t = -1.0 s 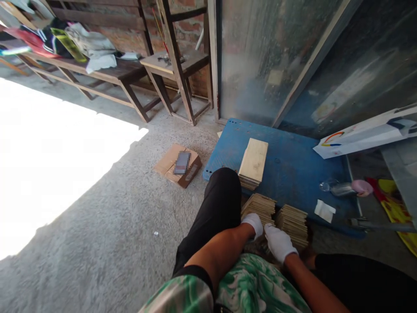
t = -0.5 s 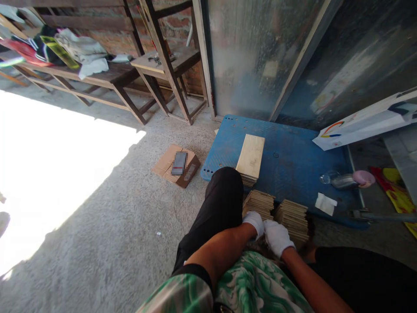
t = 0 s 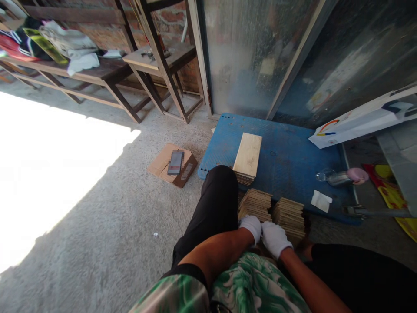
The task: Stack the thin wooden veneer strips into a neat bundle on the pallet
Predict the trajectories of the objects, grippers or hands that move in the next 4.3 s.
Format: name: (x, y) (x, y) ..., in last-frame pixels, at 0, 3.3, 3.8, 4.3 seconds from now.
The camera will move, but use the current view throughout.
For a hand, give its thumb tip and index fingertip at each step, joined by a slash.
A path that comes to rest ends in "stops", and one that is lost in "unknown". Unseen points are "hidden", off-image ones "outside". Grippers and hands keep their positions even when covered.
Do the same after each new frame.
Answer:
bundle of thin wooden veneer strips: hidden (285, 195) (279, 177) (290, 184)
right hand: (264, 231)/(264, 231) (300, 188)/(287, 184) (257, 200)/(288, 187) unknown

